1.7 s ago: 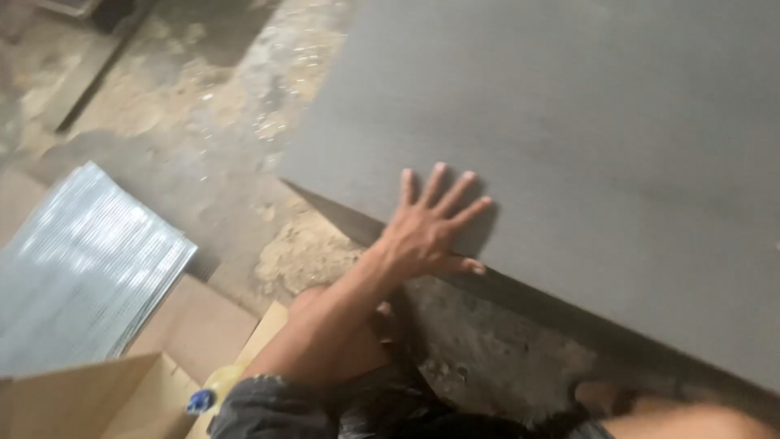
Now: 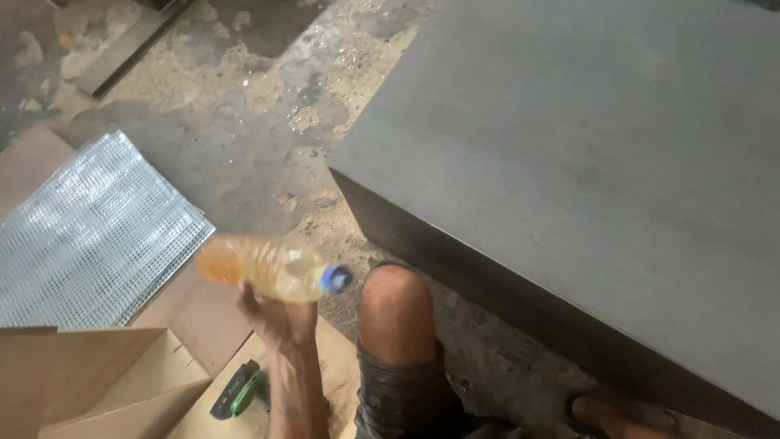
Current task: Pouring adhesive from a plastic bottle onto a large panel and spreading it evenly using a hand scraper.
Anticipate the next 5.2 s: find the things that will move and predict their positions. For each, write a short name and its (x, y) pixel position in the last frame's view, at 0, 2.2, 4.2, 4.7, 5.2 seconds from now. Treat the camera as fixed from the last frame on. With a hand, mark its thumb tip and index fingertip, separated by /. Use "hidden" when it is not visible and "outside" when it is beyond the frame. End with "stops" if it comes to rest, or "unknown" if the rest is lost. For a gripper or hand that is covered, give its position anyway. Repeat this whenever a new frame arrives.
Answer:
plastic bottle of yellow adhesive: (271, 268) (692, 17) outside outside outside
left hand: (248, 283)/(266, 244) (677, 67)/(653, 13) outside outside outside

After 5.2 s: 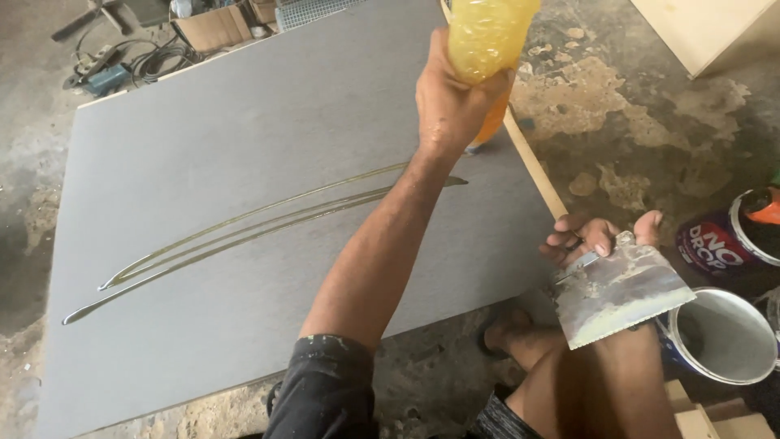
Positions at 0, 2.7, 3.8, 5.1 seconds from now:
plastic bottle of yellow adhesive: (487, 55) outside outside hidden
notched metal hand scraper: (619, 291) (362, 226) outside (28, 217)
left hand: (503, 69)/(464, 41) (231, 403)/(207, 352) (192, 391)/(179, 348) (180, 405)/(166, 350)
right hand: (655, 213)/(603, 258) (407, 252)/(358, 222) outside (50, 215)/(48, 224)

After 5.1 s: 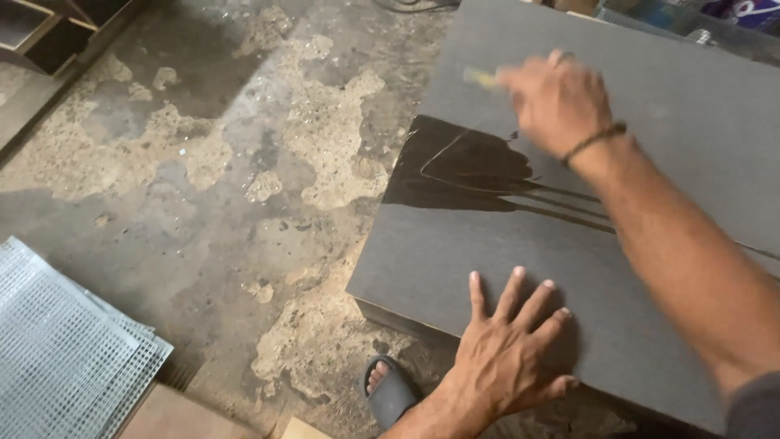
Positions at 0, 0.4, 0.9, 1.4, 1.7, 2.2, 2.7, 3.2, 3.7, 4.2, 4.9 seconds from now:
notched metal hand scraper: (494, 79) (523, 91) (429, 48) (536, 80) (416, 32) (529, 91) (431, 9) (553, 22) (506, 114) (481, 141) (406, 213)
left hand: (573, 386)/(565, 313) (573, 380)/(563, 307) (570, 381)/(559, 305) (570, 378)/(559, 306) (557, 348)/(564, 302) (569, 372)/(559, 306) (560, 327)/(560, 302) (571, 382)/(561, 307) (569, 386)/(561, 311) (569, 389)/(562, 311) (568, 395)/(559, 316)
right hand: (521, 94)/(496, 97) (528, 113)/(531, 115) (444, 43)/(446, 52) (535, 94)/(548, 99) (419, 55)/(419, 65) (561, 96)/(552, 107) (439, 34)/(439, 45) (568, 29)/(583, 31) (550, 118)/(530, 113) (502, 160)/(506, 164) (441, 217)/(429, 217)

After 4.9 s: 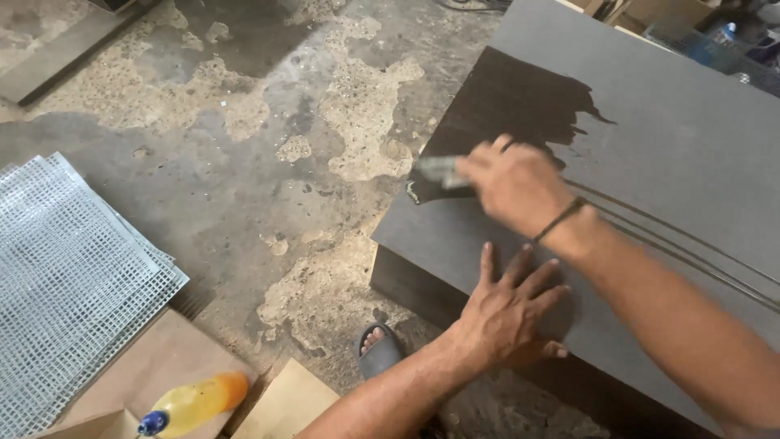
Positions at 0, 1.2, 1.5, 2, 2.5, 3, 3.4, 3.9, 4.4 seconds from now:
notched metal hand scraper: (444, 173) (462, 171) (418, 203) (432, 180) (399, 213) (580, 81) (564, 66) (543, 105) (476, 204)
left hand: (561, 357)/(564, 288) (559, 350)/(566, 290) (562, 332)/(559, 284) (574, 365)/(570, 291) (574, 363)/(576, 293) (573, 369)/(569, 285) (566, 367)/(570, 288) (557, 361)/(569, 288) (593, 410)/(606, 336)
right hand: (474, 180)/(463, 180) (496, 173)/(493, 177) (447, 224)/(443, 226) (458, 194)/(457, 195) (427, 233)/(430, 244) (598, 87)/(600, 78) (594, 73)/(584, 74) (570, 117)/(578, 122) (489, 215)/(503, 222)

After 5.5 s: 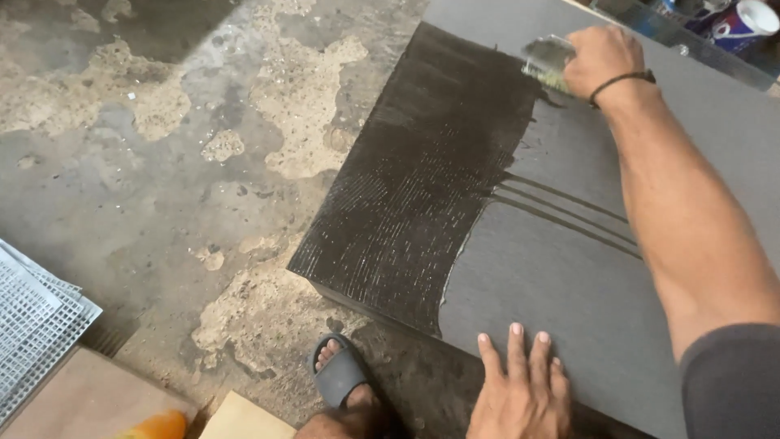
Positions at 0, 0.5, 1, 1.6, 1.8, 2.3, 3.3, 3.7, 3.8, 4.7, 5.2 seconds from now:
notched metal hand scraper: (548, 62) (519, 144) (442, 326) (595, 76) (574, 85) (571, 121) (646, 184) (617, 101) (627, 103) (579, 384) (707, 150)
left hand: (558, 387)/(553, 361) (577, 414)/(580, 365) outside/(600, 408) (595, 435)/(602, 397) (596, 410)/(604, 396) (608, 429)/(615, 398) outside/(541, 434) (503, 403)/(484, 373) (507, 399)/(489, 369) (534, 401)/(528, 376) (541, 374)/(538, 354)
right hand: (571, 65)/(564, 64) (541, 155)/(555, 165) (478, 335)/(472, 349) (619, 84)/(621, 91) (612, 93)/(593, 92) (595, 131)/(599, 137) (680, 196)/(703, 209) (652, 113)/(636, 117) (655, 107)/(646, 108) (632, 391)/(590, 409) (732, 164)/(739, 170)

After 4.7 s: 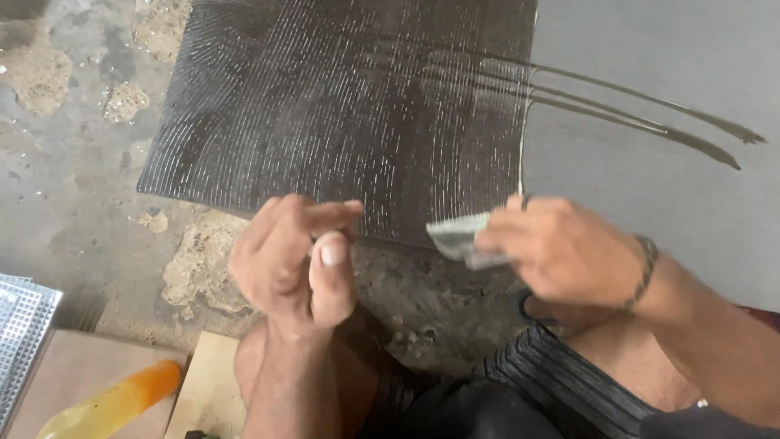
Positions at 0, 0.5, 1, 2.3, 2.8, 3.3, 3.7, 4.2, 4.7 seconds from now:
notched metal hand scraper: (466, 239) outside outside (658, 0) outside (587, 102) (600, 292) outside outside
left hand: (328, 245)/(359, 231) (340, 218)/(368, 207) (365, 184)/(378, 186) (374, 196)/(392, 196) (373, 180)/(381, 178) (366, 195)/(385, 199) (391, 207)/(401, 207) (446, 194)/(441, 194) (350, 221)/(369, 214)
right hand: (515, 233)/(477, 259) outside outside (686, 11)/(699, 9) outside (630, 109)/(596, 118) (650, 294)/(624, 314) outside outside

